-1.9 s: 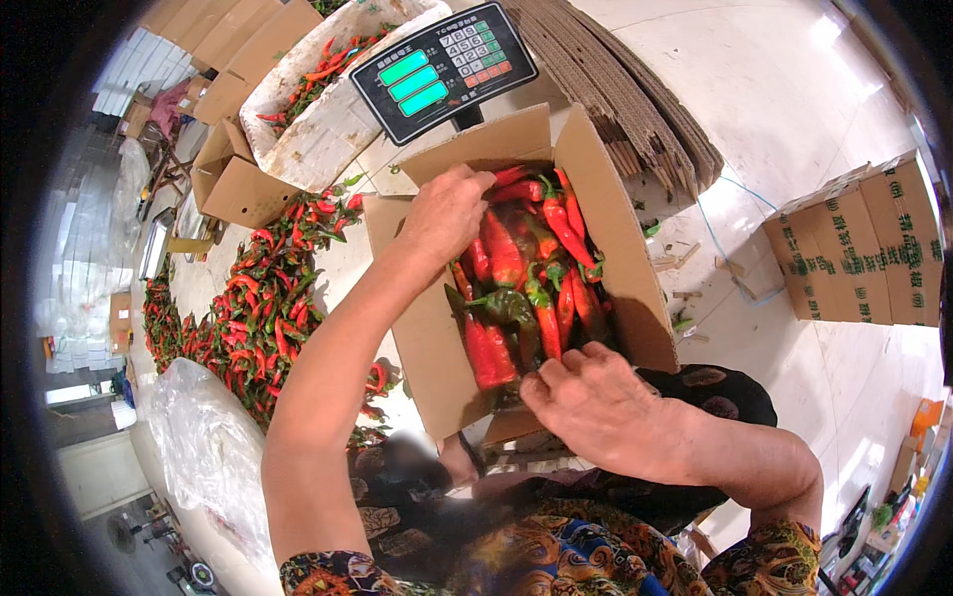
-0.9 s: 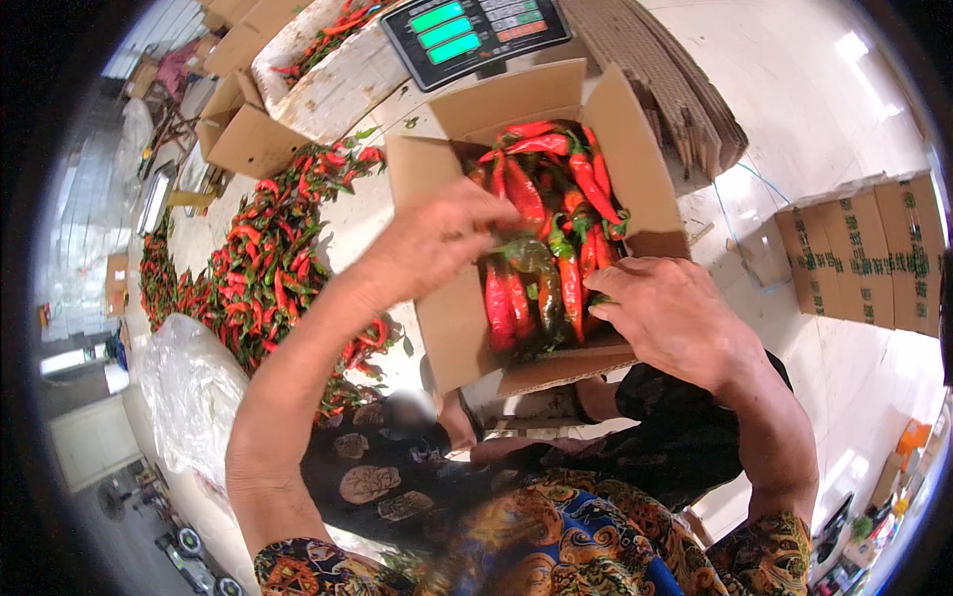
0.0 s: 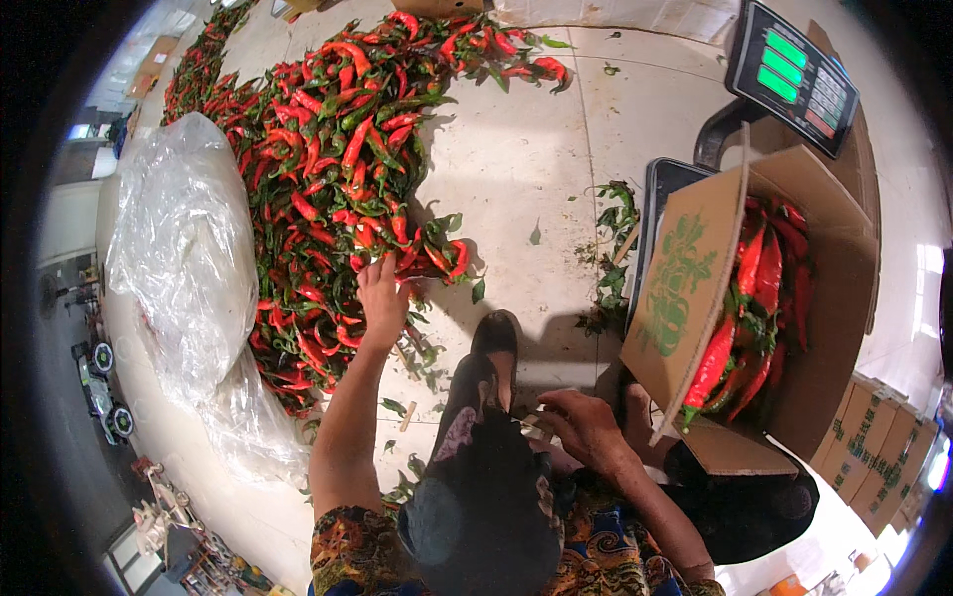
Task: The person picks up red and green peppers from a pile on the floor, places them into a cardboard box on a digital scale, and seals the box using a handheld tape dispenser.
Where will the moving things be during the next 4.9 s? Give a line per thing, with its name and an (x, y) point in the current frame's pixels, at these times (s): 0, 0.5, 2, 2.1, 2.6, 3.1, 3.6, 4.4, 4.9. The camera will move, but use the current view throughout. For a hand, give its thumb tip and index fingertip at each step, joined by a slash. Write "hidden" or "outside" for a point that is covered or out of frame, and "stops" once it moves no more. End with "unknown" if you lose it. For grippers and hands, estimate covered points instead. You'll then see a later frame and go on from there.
bunch of red and green peppers: hidden (480, 295) (548, 323) (546, 323) (539, 325) (538, 317) (548, 326) stops
bunch of red and green peppers: hidden hidden hidden hidden hidden hidden (392, 279) (433, 279) (442, 292)
left hand: (402, 283)/(395, 258) (479, 312)/(487, 297) (424, 275)/(413, 270) (428, 284)/(419, 275) (502, 320)/(502, 307) (456, 231)/(439, 226) (408, 276)/(404, 268) (441, 282)/(456, 265) (457, 293)/(471, 276)
right hand: (545, 418)/(545, 401) (530, 342)/(524, 331) (543, 305)/(532, 312) (541, 303)/(528, 307) (528, 323)/(520, 321) (525, 317)/(519, 309) (538, 323)/(528, 322) stops

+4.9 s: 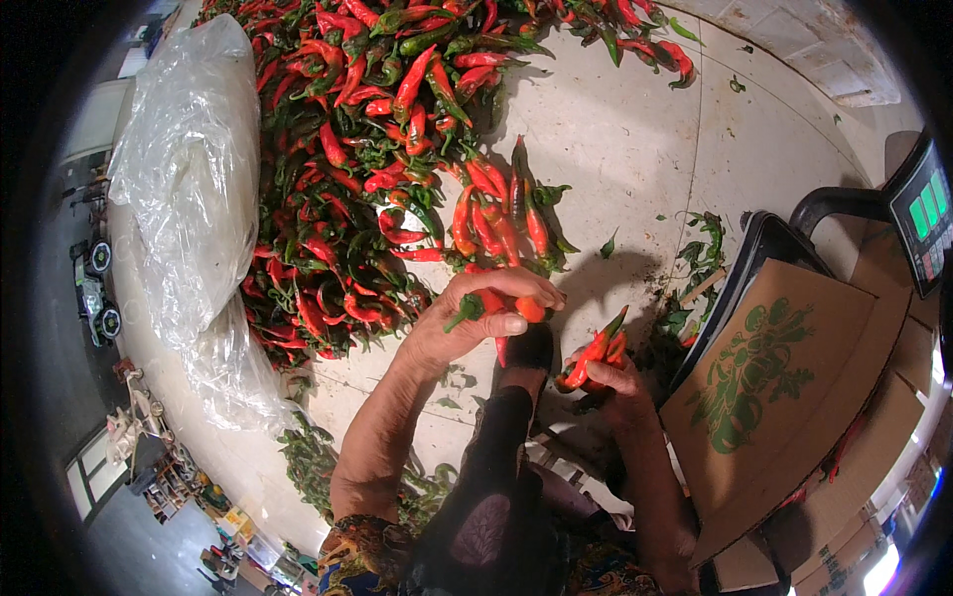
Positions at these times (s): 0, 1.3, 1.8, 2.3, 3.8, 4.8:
open cardboard box with green print: (789, 408) (789, 408) (789, 408) (789, 408) (789, 408) (798, 431)
bunch of red and green peppers: (596, 358) (610, 354) (601, 380) outside (790, 476) hidden
bunch of red and green peppers: (497, 310) (481, 277) (463, 276) (698, 377) (839, 415) hidden
left hand: (527, 334)/(543, 305) (484, 282)/(481, 262) (476, 284)/(486, 267) (751, 502)/(776, 388) (812, 423)/(812, 340) (799, 418)/(799, 382)
right hand: (594, 364)/(581, 349) (600, 366)/(592, 331) (589, 410)/(590, 372) outside (844, 481)/(855, 467) (818, 512)/(812, 501)

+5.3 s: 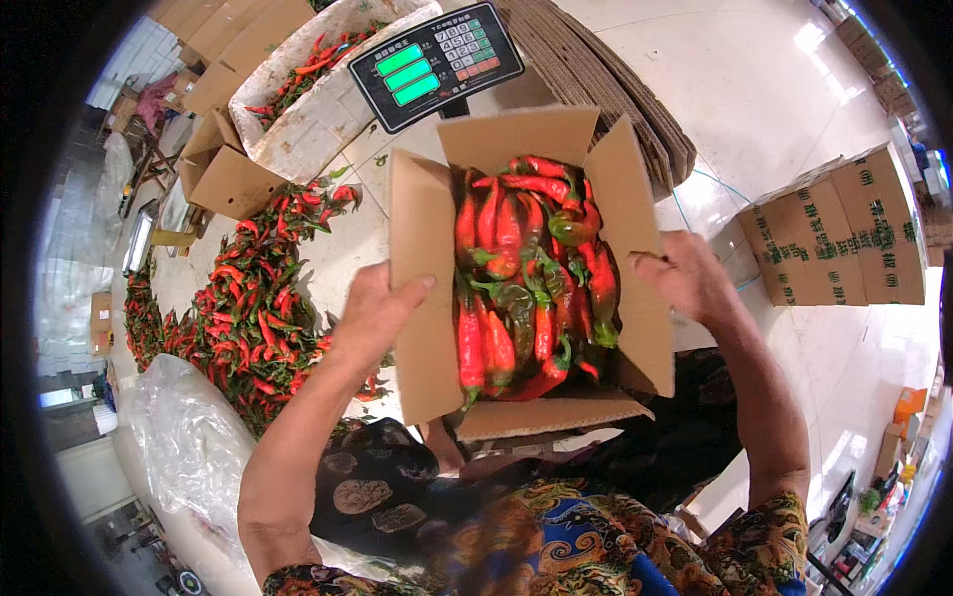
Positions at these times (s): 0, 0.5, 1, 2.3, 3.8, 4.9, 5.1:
left hand: (429, 291)/(430, 289) (429, 295)/(430, 286) (430, 288)/(431, 279) (514, 366)/(529, 358) (485, 199)/(487, 177) (466, 182)/(456, 171) (482, 197)/(476, 176)
right hand: (632, 270)/(631, 271) (632, 265)/(634, 263) (636, 258)/(631, 254) (638, 252)/(650, 227) (628, 275)/(637, 254) (641, 287)/(634, 261) (640, 290)/(628, 260)

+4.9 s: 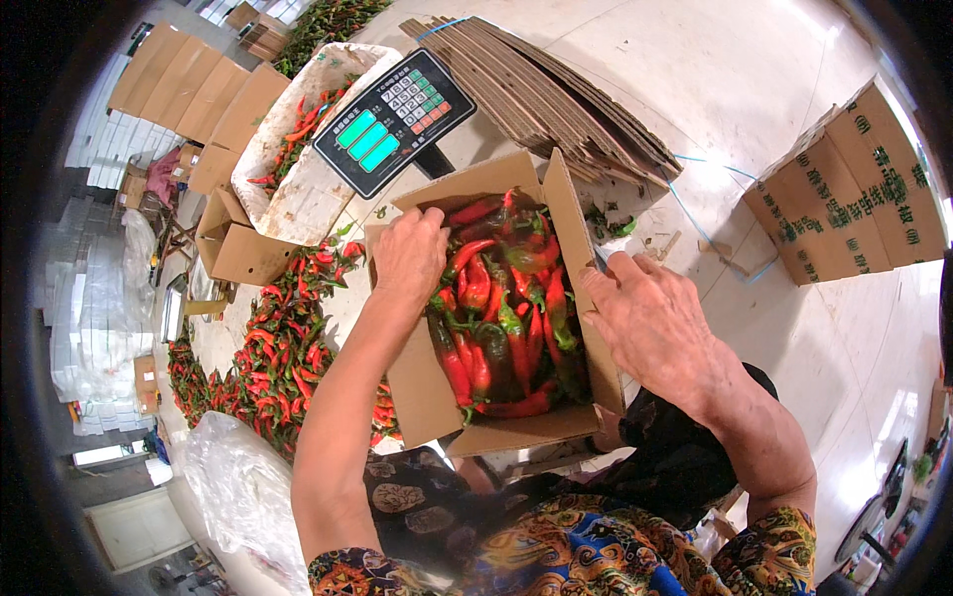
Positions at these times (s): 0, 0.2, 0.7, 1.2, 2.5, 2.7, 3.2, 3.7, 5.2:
left hand: (443, 234)/(432, 225) (461, 244)/(454, 225) (431, 227)/(438, 206) (494, 215)/(495, 199) (521, 249)/(527, 229) (519, 249)/(522, 226) (565, 333)/(559, 320) (528, 337)/(549, 319) (507, 278)/(507, 254)
right hand: (613, 318)/(602, 292) (613, 320)/(596, 292) (619, 324)/(600, 292) (616, 318)/(600, 296) (591, 309)/(600, 296) (595, 313)/(606, 296) (601, 310)/(613, 289) (605, 301)/(607, 274) (564, 368)/(559, 354)

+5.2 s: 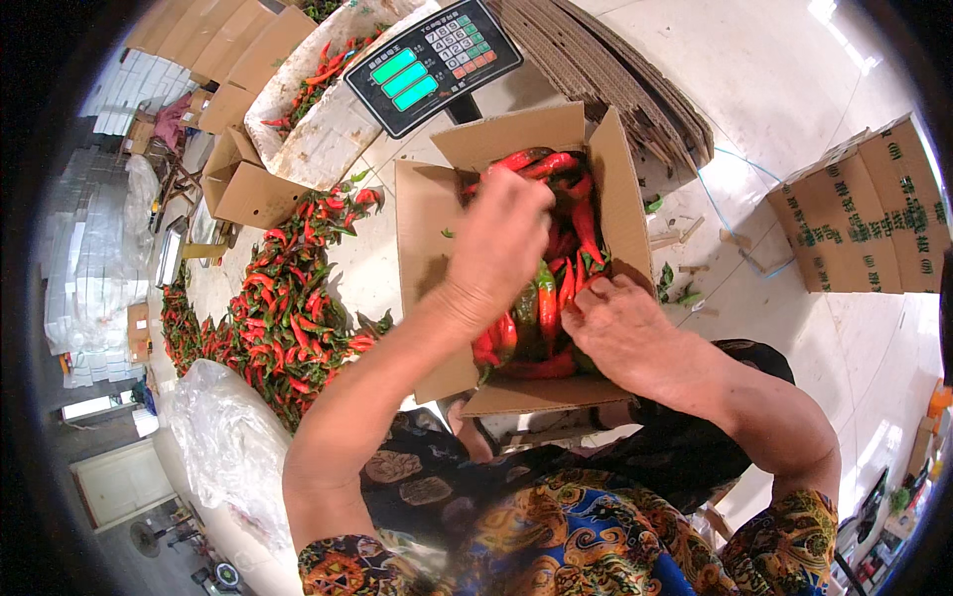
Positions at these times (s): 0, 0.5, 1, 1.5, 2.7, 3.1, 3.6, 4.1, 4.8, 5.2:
orange-red pepper with green tip: hidden hidden hidden hidden (455, 245) (450, 222) (468, 209) hidden hidden (468, 202)
left hand: (544, 231)/(549, 205) (552, 258)/(563, 239) (460, 275)/(475, 245) (435, 324)/(445, 316) (423, 228)/(437, 214) (444, 169)/(434, 157) (481, 216)/(472, 194) (481, 200)/(472, 183) (491, 227)/(488, 204) (510, 327)/(518, 293)
right hand: (591, 332)/(586, 318) (585, 339)/(575, 321) (572, 326)/(554, 309) (549, 320)/(531, 296) (539, 330)/(532, 320) (525, 305)/(514, 284) (545, 310)/(528, 293) (554, 316)/(533, 298) (564, 324)/(540, 302) (586, 374)/(553, 336)

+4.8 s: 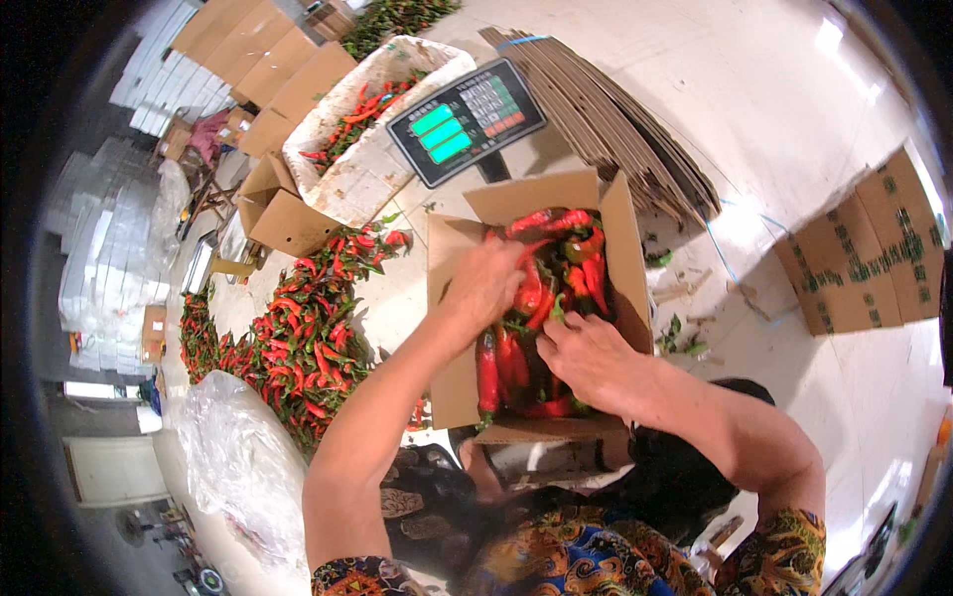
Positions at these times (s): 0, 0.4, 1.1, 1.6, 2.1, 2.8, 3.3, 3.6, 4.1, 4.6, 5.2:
long red pepper: (487, 377) (487, 377) (487, 377) (487, 377) (486, 383) (391, 307) (393, 317) (394, 322) (395, 332) stops
left hand: (517, 277)/(515, 255) (529, 367)/(537, 337) (464, 296)/(465, 281) (471, 319)/(475, 302) (491, 343)/(495, 302) (388, 328)/(391, 301) (366, 329)/(370, 309) (445, 296)/(454, 270) (578, 406)/(603, 374) (596, 287)/(576, 232) (466, 266)/(449, 240)
right hand: (577, 368)/(557, 347) (594, 411)/(567, 376) (610, 430)/(606, 414) (633, 502)/(625, 483) (622, 487)/(606, 471) (611, 472)/(586, 453) (616, 491)/(613, 473) (644, 389)/(656, 385) (637, 356)/(646, 347) (600, 444)/(587, 419) (629, 315)/(674, 282)

